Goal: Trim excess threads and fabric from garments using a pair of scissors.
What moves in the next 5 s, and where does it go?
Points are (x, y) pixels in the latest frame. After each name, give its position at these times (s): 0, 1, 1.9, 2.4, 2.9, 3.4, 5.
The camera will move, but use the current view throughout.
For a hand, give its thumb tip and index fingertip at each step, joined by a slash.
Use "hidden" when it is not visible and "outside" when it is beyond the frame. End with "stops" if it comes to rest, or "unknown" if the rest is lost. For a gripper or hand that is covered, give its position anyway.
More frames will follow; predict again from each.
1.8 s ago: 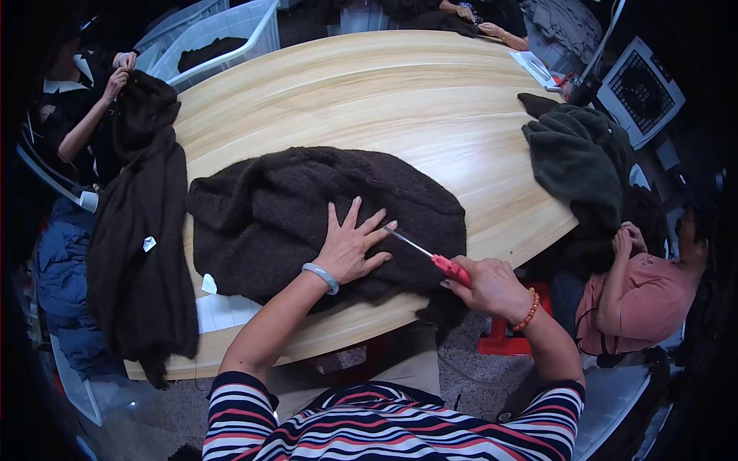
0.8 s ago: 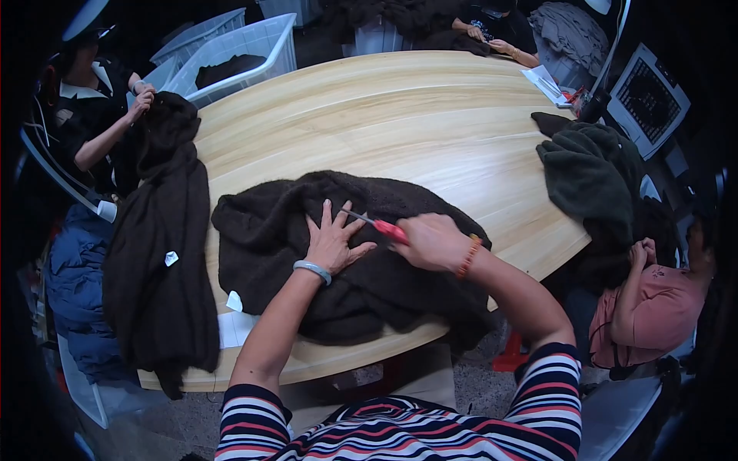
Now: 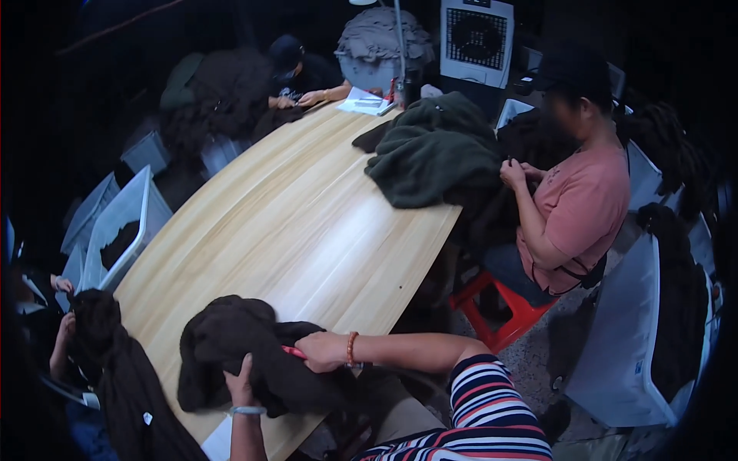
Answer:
red-handled tool with metal nozzle: (293, 352) (370, 262) (186, 393) (269, 307) (386, 194) (461, 124) (168, 431)
dark brown knit garment: (254, 352) (420, 132) (420, 132) (420, 132) (420, 132) hidden hidden
dark brown knit garment: (144, 409) (144, 409) (131, 420) (149, 376) (294, 136) (397, 130) (176, 276)
left hand: (248, 359)/(232, 351) (272, 362)/(255, 340) (174, 452)/(154, 453) (232, 418)/(229, 401) (328, 238)/(324, 214) (414, 190)/(392, 181) outside
right hand: (310, 358)/(310, 352) (378, 276)/(386, 268) (190, 408)/(204, 407) (234, 378)/(237, 361) (392, 211)/(373, 177) (454, 141)/(472, 133) (182, 450)/(183, 443)

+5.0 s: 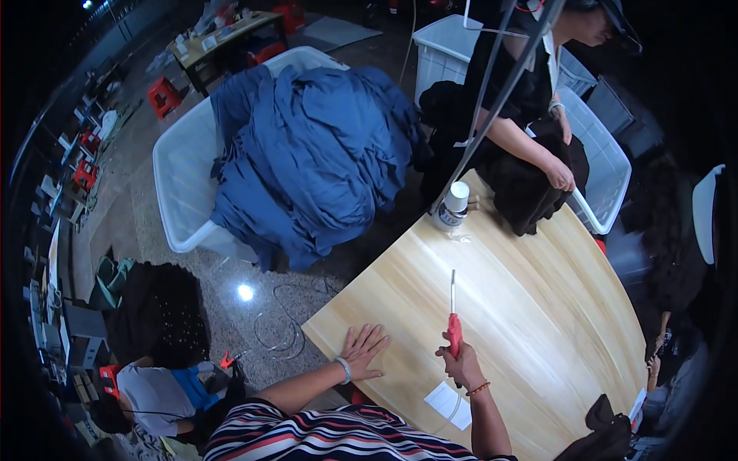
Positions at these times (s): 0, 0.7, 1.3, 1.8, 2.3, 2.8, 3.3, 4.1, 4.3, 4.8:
red-handled tool with metal nozzle: (454, 327) (363, 282) (251, 224) (214, 247) (233, 238) (199, 246) (210, 225) (542, 440) (548, 424) (504, 435)
blue shirt with white tag: hidden (253, 225) (245, 219) (226, 240) (228, 247) (218, 246) (175, 243) (557, 287) (584, 358) (536, 356)
left hand: (381, 374)/(386, 337) (252, 240)/(234, 245) (238, 240)/(249, 232) (209, 267)/(221, 262) (218, 263)/(234, 261) (215, 282)/(219, 277) (271, 230)/(283, 230) (545, 276)/(541, 285) (578, 318)/(561, 328) (455, 353)/(485, 329)
right hand: (441, 351)/(446, 346) (359, 298)/(354, 286) (250, 242)/(258, 233) (219, 256)/(228, 253) (234, 247)/(241, 251) (209, 257)/(213, 254) (211, 246)/(224, 247) (525, 453)/(538, 442) (531, 439)/(534, 430) (497, 442)/(496, 445)

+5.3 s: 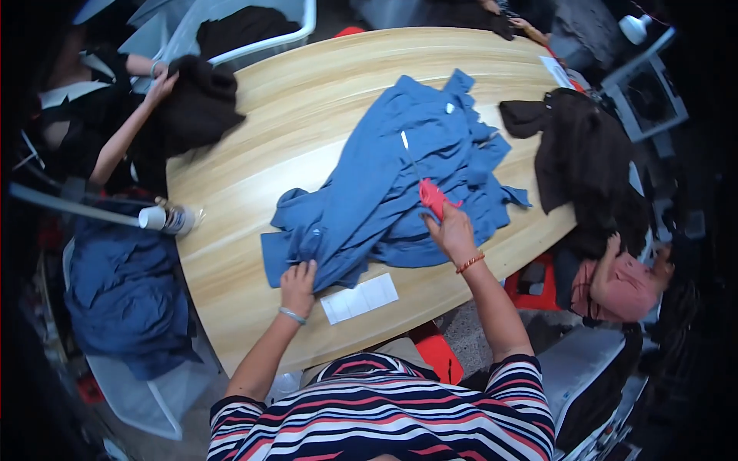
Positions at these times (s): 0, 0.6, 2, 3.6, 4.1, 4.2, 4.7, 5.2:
red-handled tool with metal nozzle: (429, 194) (449, 99) (442, 269) (455, 222) (411, 212) (420, 212) (485, 210) (460, 228)
blue shirt with white tag: (392, 184) (383, 189) (413, 189) (414, 181) (413, 186) (411, 186) (373, 154) (356, 114)
left hand: (306, 285)/(311, 262) (261, 242)/(267, 207) (395, 215)/(390, 217) (377, 196)/(378, 200) (381, 207)/(383, 207) (381, 207)/(383, 207) (298, 100)/(301, 99) (305, 224)/(297, 201)
right hand: (419, 215)/(434, 212) (439, 122)/(444, 127) (456, 279)/(455, 269) (467, 231)/(463, 221) (428, 223)/(432, 214) (435, 223)/(438, 214) (485, 219)/(481, 207) (464, 234)/(461, 222)

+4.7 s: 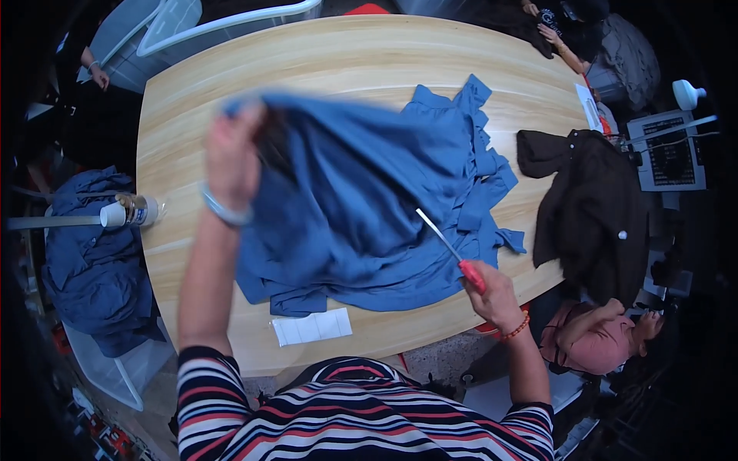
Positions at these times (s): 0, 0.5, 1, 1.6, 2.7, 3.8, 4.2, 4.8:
red-handled tool with metal nozzle: (468, 271) (436, 280) (379, 225) (452, 244) (459, 163) (355, 323) (389, 295) (390, 307)
blue shirt with white tag: (352, 179) (342, 125) stops
blue shirt: hidden (365, 245) (346, 248) (353, 244) (342, 193) (370, 250) (360, 254) (376, 248)
left hand: (259, 112)/(264, 109) (268, 238)/(262, 213) (292, 326)/(291, 320) (282, 296)/(276, 286) (219, 179)/(212, 178) (301, 265)/(301, 262) (337, 348)/(336, 338) (321, 261)/(320, 264)
right hand: (465, 281)/(464, 267) (438, 288)/(438, 274) (394, 239)/(389, 229) (453, 256)/(451, 242) (464, 189)/(463, 162) (364, 340)/(370, 334) (393, 310)/(389, 296) (400, 318)/(402, 309)

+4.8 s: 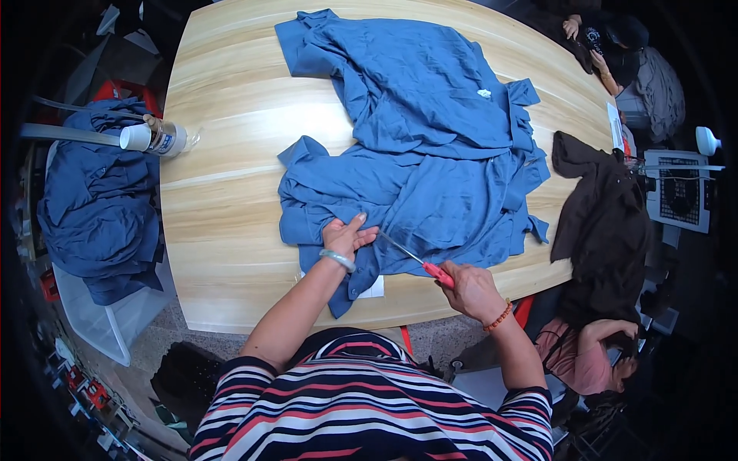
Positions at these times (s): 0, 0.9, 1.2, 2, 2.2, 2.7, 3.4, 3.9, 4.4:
red-handled tool with metal nozzle: (434, 271) (438, 295) (469, 233) (385, 210) (386, 207) (429, 241) (401, 264) (410, 252) (391, 254)
blue shirt: (415, 213) (424, 215) (423, 94) (405, 88) stops
blue shirt: hidden hidden (393, 209) (393, 185) (395, 177) (393, 175) (388, 188) (385, 176) (379, 173)
left hand: (364, 215)/(360, 219) (389, 249)/(396, 243) outside (345, 182)/(340, 185) (335, 178)/(331, 179) (335, 188)/(338, 182) (333, 197)/(342, 202) (336, 198)/(339, 192) (315, 181)/(326, 179)
right hand: (442, 283)/(445, 273) (450, 300)/(450, 292) (478, 248)/(476, 236) (392, 226)/(404, 217) (392, 222)/(403, 213) (429, 252)/(437, 242) (406, 282)/(416, 273) (412, 266)/(420, 256) (396, 271)/(406, 261)

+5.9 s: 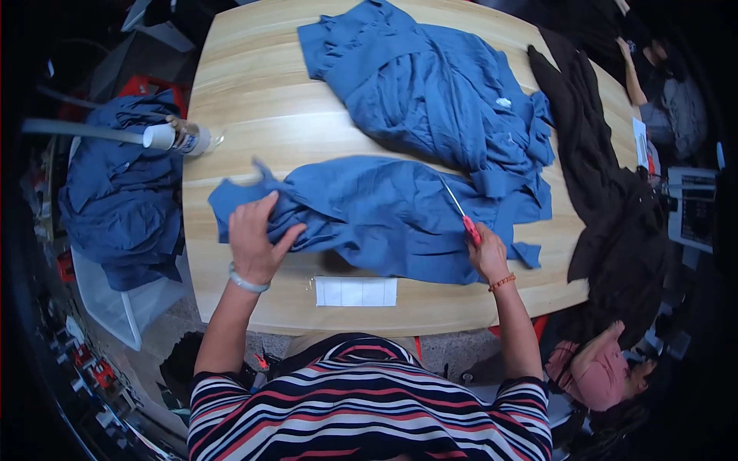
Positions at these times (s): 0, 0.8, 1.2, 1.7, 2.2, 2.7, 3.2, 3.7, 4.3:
red-handled tool with metal nozzle: (470, 227) (461, 247) (354, 206) (422, 266) (397, 274) (383, 266) (372, 271) (352, 274) (434, 242)
blue shirt: (386, 217) (373, 216) (376, 207) (373, 210) (390, 213) (391, 206) (400, 217) (393, 216) (416, 204)
left hand: (292, 224)/(272, 203) (338, 229)/(333, 200) (343, 230)/(341, 201) (335, 245)/(324, 215) (330, 221)/(322, 213) (323, 206)/(321, 206) (326, 229)/(316, 228) (320, 223)/(316, 229) (301, 171)/(314, 152)
right hand: (470, 240)/(474, 233) (454, 255)/(460, 245) (360, 222)/(374, 217) (418, 276)/(426, 267) (403, 283)/(409, 273) (382, 287)/(393, 283) (376, 281)/(386, 277) (361, 295)/(370, 287) (448, 254)/(446, 243)

